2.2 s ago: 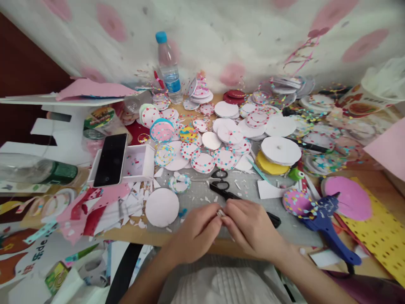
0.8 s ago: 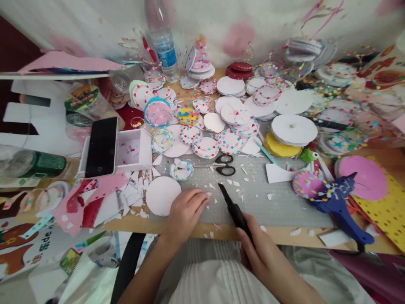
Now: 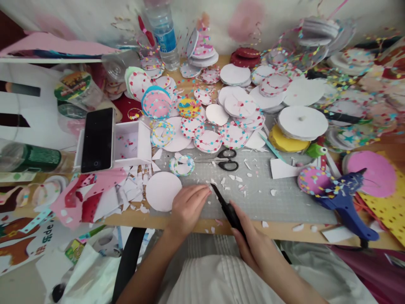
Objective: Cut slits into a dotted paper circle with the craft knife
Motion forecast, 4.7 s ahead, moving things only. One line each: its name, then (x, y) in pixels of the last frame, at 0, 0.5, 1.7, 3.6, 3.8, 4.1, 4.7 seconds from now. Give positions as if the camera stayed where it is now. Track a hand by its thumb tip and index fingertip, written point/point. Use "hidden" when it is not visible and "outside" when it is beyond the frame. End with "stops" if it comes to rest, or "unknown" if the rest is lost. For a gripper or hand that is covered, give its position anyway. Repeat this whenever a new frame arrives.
black craft knife: (232, 217) (231, 216) (231, 218) (278, 237) (279, 227) (279, 218) (279, 200)
small white paper piece: (210, 189) (209, 187) (210, 187) (213, 212) (210, 208) (211, 210) (194, 192)
left hand: (207, 194)/(213, 190) (204, 196)/(213, 191) (202, 193)/(213, 191) (212, 214)/(208, 215) (209, 211)/(203, 208) (210, 214)/(203, 208) (189, 193)/(183, 190)
right hand: (235, 229)/(230, 202) (234, 227)/(227, 201) (234, 228)/(227, 202) (283, 238)/(267, 246) unknown

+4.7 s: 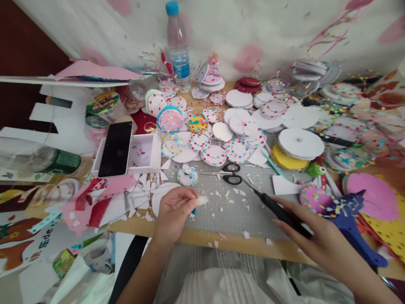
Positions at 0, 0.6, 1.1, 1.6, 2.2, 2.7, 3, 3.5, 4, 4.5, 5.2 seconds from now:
black craft knife: (283, 215) (274, 205) stops
small white paper piece: (202, 200) (232, 210) (229, 206) (228, 208) (226, 208) (226, 208) (224, 209) (222, 208) (223, 202) (225, 203) (218, 201)
left hand: (198, 201)/(192, 198) (229, 212)/(228, 210) (226, 202)/(229, 223) (220, 206)/(231, 215) (222, 204)/(222, 221) (222, 209)/(228, 216) (221, 209)/(225, 224) (219, 211)/(227, 226) (219, 204)/(225, 203) (220, 204)/(229, 215) (214, 197)/(219, 213)
right hand: (279, 222)/(273, 201) (237, 210)/(234, 218) (233, 210)/(229, 216) (233, 210)/(233, 220) (228, 208)/(233, 224) (227, 213)/(228, 225) (225, 215)/(226, 225) (225, 216)/(227, 226) (225, 204)/(231, 218) (225, 205)/(233, 220) (304, 224)/(305, 246)

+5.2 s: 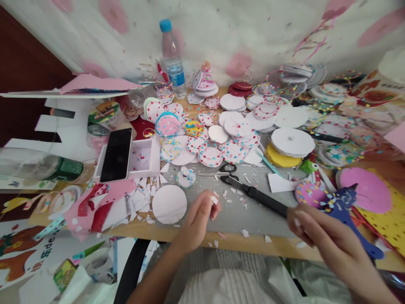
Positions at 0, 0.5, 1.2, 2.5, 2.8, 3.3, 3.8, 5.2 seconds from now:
black craft knife: (266, 200) (266, 200) (266, 200) (257, 208) (240, 221) stops
left hand: (210, 196)/(216, 211) (209, 207)/(208, 206) (218, 213)/(222, 207) (215, 201)/(214, 196) (212, 199)/(214, 196) (212, 199)/(216, 194) (212, 198)/(216, 194) (213, 200)/(218, 196)
right hand: (295, 217)/(298, 239) (320, 254)/(315, 253) (223, 208)/(218, 211) (259, 212)/(254, 209) (241, 224)/(235, 208) (241, 223)/(236, 218) (238, 226)/(236, 225) (238, 223)/(236, 223)

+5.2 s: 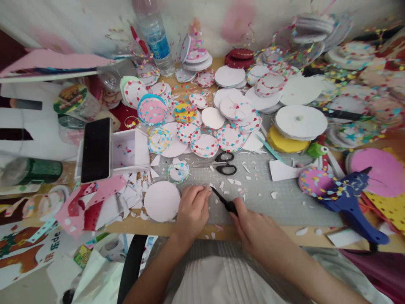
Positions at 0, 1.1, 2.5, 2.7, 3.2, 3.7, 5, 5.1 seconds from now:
black craft knife: (235, 211) (253, 231) (260, 204) (260, 204) (260, 204) (290, 203) (242, 216) (241, 216)
small white paper piece: (209, 187) (216, 199) (223, 228) (216, 224) (202, 201) (208, 194) (206, 190) (206, 190)
left hand: (208, 194)/(214, 190) (215, 201)/(210, 199) (223, 229)/(218, 223) (215, 229)/(212, 220) (201, 203)/(204, 200) (207, 197)/(208, 192) (204, 196)/(208, 192) (204, 196)/(206, 191)
right hand: (235, 216)/(233, 215) (252, 234)/(239, 217) (225, 224)/(232, 241) (260, 223)/(259, 236) (281, 228)/(269, 213) (281, 211)/(277, 201) (239, 219)/(234, 210) (238, 220)/(233, 210)

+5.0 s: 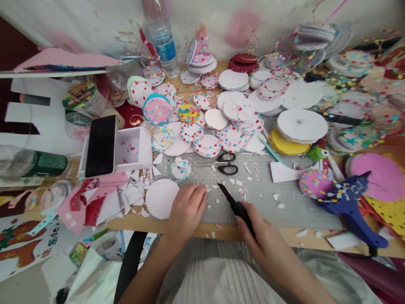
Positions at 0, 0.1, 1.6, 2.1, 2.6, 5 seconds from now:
black craft knife: (242, 215) (241, 215) (232, 214) (231, 215) (258, 191) (272, 199)
right hand: (240, 218)/(235, 210) (238, 219)/(234, 210) (233, 223)/(231, 217) (233, 220)/(228, 218) (258, 199)/(261, 189) (296, 232)/(291, 229)

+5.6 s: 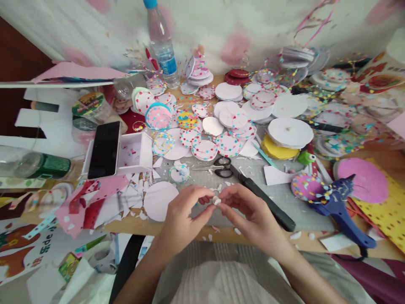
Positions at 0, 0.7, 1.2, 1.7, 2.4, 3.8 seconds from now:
left hand: (212, 203)/(216, 199) (221, 208)/(221, 215) (219, 210)/(223, 217) (221, 208)/(222, 214) (214, 205)/(217, 209) (218, 205)/(215, 215)
right hand: (219, 207)/(220, 203) (224, 207)/(221, 202) (227, 212)/(214, 202) (234, 212)/(217, 195) (223, 210)/(212, 194) (221, 209)/(222, 215)

